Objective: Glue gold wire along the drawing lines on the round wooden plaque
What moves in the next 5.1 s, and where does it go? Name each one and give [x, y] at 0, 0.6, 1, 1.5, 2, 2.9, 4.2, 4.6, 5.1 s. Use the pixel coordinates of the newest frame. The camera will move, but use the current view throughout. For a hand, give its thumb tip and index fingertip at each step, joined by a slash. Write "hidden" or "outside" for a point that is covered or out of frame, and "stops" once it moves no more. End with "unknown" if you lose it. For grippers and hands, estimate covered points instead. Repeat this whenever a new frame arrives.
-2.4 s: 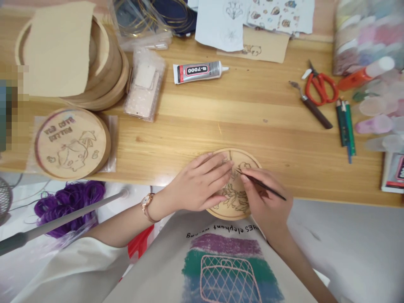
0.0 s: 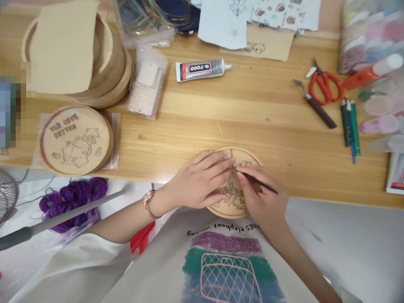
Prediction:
black tweezers: [256, 181] [269, 175] [260, 171] [258, 170] stops
left hand: [229, 199]/[233, 173] [229, 199]/[233, 172] [230, 201]/[234, 171] [231, 203]/[234, 168] [232, 203]/[234, 166] stops
right hand: [242, 174]/[235, 171] [250, 170]/[246, 167] [243, 167]/[238, 164] stops

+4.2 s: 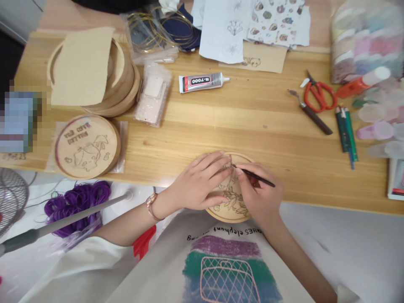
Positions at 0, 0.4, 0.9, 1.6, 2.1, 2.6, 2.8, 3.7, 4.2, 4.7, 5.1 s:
black tweezers: [254, 176] [254, 176] [254, 177] [260, 171] [252, 157] [253, 158] [253, 158] [254, 161] [255, 163] [255, 167] [257, 168]

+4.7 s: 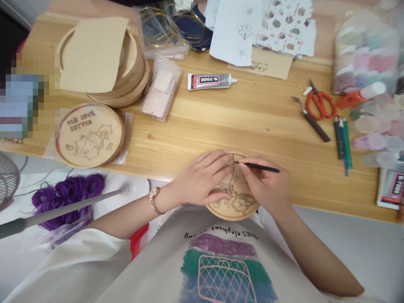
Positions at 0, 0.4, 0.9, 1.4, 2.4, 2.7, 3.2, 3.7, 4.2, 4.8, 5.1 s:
round wooden plaque with line drawing: [233, 188] [232, 187] [232, 187] [231, 186] [241, 187] stops
black tweezers: [258, 167] [259, 168] [258, 167] [258, 170] [284, 185] [278, 182] [271, 180] [273, 179] [273, 179] [269, 180] [263, 180]
left hand: [232, 200]/[234, 168] [232, 199]/[234, 167] [232, 199]/[233, 167] [232, 200]/[233, 167] [235, 203]/[230, 173] [218, 181]/[221, 166] [215, 178]/[226, 165] [216, 178]/[224, 164] [217, 175]/[230, 166] [219, 177]/[230, 162] [222, 182]/[226, 160]
right hand: [242, 164]/[238, 164] [244, 165]/[240, 164] [243, 164]/[239, 164] [243, 164]/[239, 164] [261, 176]/[261, 172] [255, 176]/[254, 171] [248, 175]/[248, 168] [250, 173]/[251, 168] [251, 174]/[252, 169] [249, 174]/[248, 170] [246, 175]/[243, 172]

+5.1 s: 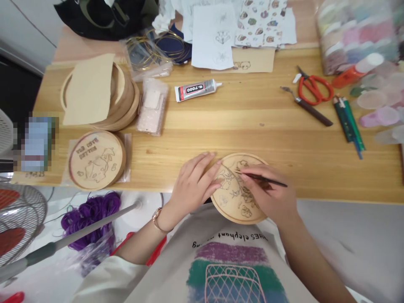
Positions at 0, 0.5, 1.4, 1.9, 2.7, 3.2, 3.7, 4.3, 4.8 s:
black tweezers: [262, 178] [280, 174] [280, 175] [272, 169] [252, 164] [253, 166] [253, 167] [248, 168] [255, 169]
left hand: [221, 186]/[222, 163] [238, 206]/[234, 178] [243, 220]/[240, 172] [243, 218]/[235, 171] [245, 213]/[230, 166] stops
right hand: [245, 175]/[241, 173] [257, 170]/[256, 167] [255, 171]/[252, 167] [252, 169]/[247, 165] [240, 167]/[236, 166] [240, 167]/[235, 166] [239, 166]/[235, 165] [239, 166]/[234, 166] [243, 167]/[238, 165]

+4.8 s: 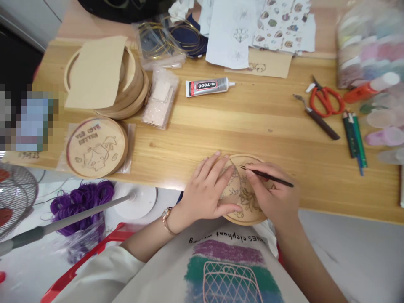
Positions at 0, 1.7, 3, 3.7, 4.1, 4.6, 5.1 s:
round wooden plaque with line drawing: [244, 189] [262, 221] [262, 221] [262, 221] [246, 194] [241, 193] [241, 192]
black tweezers: [267, 176] [193, 136] [185, 144] stops
red-handled scissors: [324, 98] [319, 94] [266, 178] [346, 192] [321, 180] [291, 182] [283, 180]
left hand: [246, 215]/[235, 169] [181, 144]/[188, 141] [294, 185]/[271, 176] [266, 207]/[261, 182] [214, 179]/[218, 166] [238, 190]/[237, 170] [248, 194]/[240, 168]
right hand: [248, 171]/[244, 168] [313, 95]/[319, 91] [285, 192]/[264, 177] [316, 189]/[308, 185] [320, 179]/[307, 175] [298, 183]/[278, 180] [289, 179]/[273, 178]

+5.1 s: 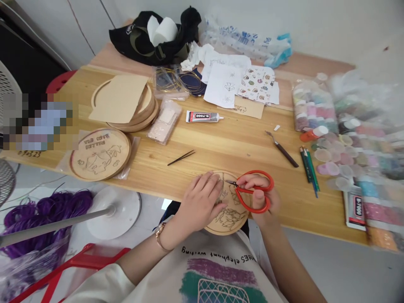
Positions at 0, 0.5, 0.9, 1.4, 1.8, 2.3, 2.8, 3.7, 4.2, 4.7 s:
red-handled scissors: [251, 190] [249, 189] [249, 189] [248, 189] [247, 188] [246, 187] [244, 186] [239, 182] [240, 183] [243, 185]
right hand: [254, 190]/[246, 190] [253, 189]/[243, 191] [251, 188]/[243, 191] [251, 187]/[242, 192] [249, 186]/[240, 192] [246, 185]/[240, 193] [236, 186]/[238, 193] [235, 173]/[232, 187] [236, 176]/[234, 190] [239, 179]/[237, 189]

